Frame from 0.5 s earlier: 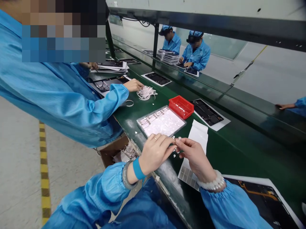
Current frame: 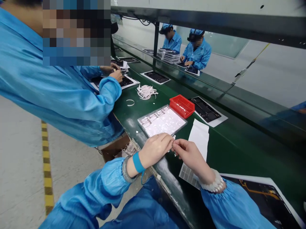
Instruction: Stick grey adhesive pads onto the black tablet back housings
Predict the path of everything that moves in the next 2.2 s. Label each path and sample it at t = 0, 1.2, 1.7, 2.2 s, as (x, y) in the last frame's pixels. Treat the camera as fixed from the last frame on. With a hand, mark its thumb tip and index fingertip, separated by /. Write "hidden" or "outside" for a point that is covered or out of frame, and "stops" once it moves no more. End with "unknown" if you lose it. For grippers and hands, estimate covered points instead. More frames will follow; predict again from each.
small grey adhesive pad: (173, 146) outside hidden hidden
left hand: (172, 140)/(171, 141) outside outside outside
right hand: (172, 144)/(172, 150) outside outside outside

